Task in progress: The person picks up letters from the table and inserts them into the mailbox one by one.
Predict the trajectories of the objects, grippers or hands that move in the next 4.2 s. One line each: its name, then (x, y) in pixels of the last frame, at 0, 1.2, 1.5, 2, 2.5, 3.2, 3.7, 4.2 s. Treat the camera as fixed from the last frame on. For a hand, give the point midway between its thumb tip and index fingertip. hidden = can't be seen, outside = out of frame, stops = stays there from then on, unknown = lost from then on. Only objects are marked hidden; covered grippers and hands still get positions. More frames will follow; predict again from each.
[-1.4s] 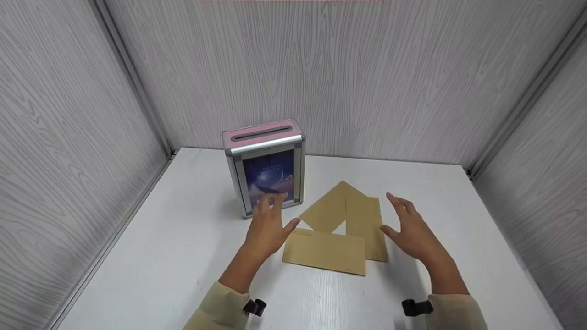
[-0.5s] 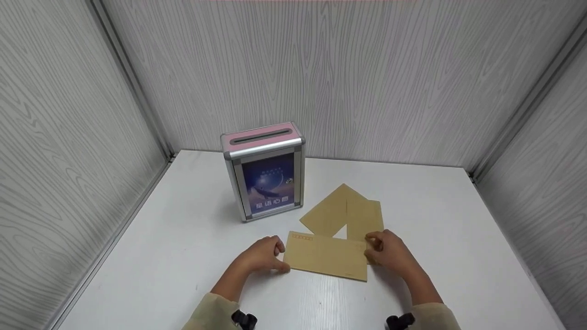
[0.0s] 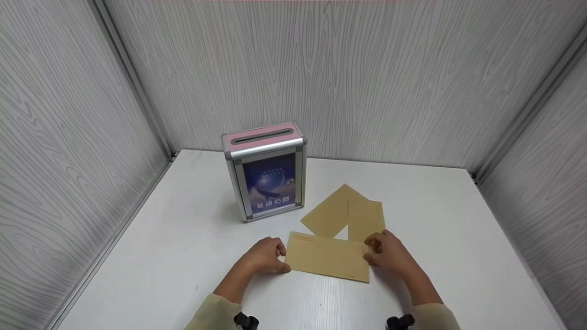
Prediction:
brown paper envelope: (327, 257) (326, 252) (326, 247) (324, 234) (322, 234) (319, 233) (320, 235) (319, 229)
left hand: (282, 260) (280, 257) (281, 250) (281, 218) (285, 207) (288, 200) (293, 196) (292, 191)
right hand: (361, 246) (365, 236) (365, 234) (362, 241) (354, 254) (343, 256) (343, 209) (339, 191)

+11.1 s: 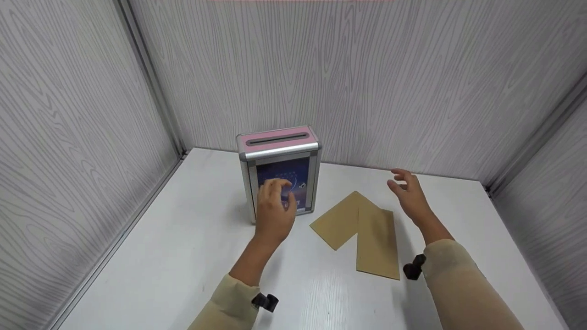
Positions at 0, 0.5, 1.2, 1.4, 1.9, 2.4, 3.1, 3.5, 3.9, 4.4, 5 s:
left hand: (288, 185) (312, 213) (349, 246) (349, 253) (350, 257) stops
right hand: (386, 171) (393, 206) (390, 213) (389, 213) (389, 214) (393, 215) (388, 216) (388, 218) (388, 214) (391, 215) (394, 213)

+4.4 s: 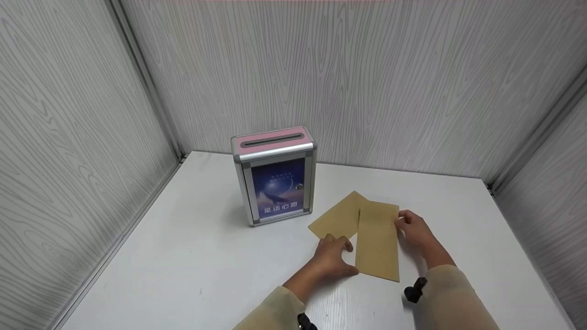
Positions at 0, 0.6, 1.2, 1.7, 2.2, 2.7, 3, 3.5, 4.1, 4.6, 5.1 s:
brown paper envelope: (378, 240) (376, 232) (374, 233) (373, 235) (375, 234) (373, 225) (368, 225) (353, 232) (342, 240) (328, 235) (322, 223)
left hand: (349, 257) (349, 259) (341, 254) (341, 254) (342, 257) (337, 251) (333, 252) (330, 236) (319, 212) (306, 209) (299, 199)
right hand: (391, 214) (393, 212) (393, 211) (392, 212) (394, 209) (395, 197) (391, 195) (372, 197) (359, 205) (348, 207) (344, 196)

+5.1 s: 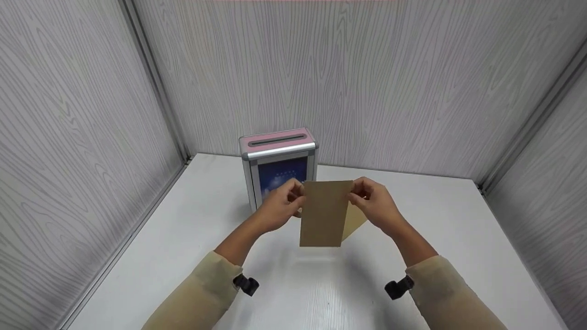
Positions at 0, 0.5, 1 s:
brown paper envelope: (324, 214) (320, 200) (314, 181)
left hand: (303, 193) (299, 182) (292, 171)
right hand: (344, 191) (341, 179) (338, 166)

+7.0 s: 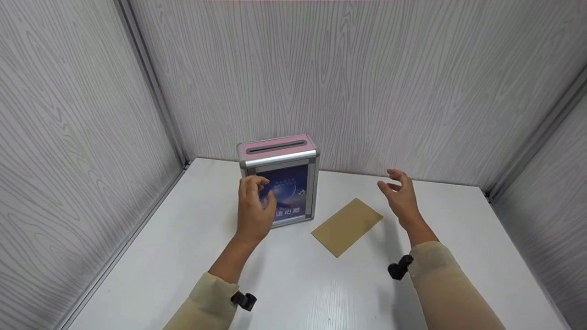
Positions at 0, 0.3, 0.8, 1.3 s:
left hand: (267, 183) (286, 199) (308, 218) (311, 231)
right hand: (380, 171) (389, 188) (376, 206) (375, 212)

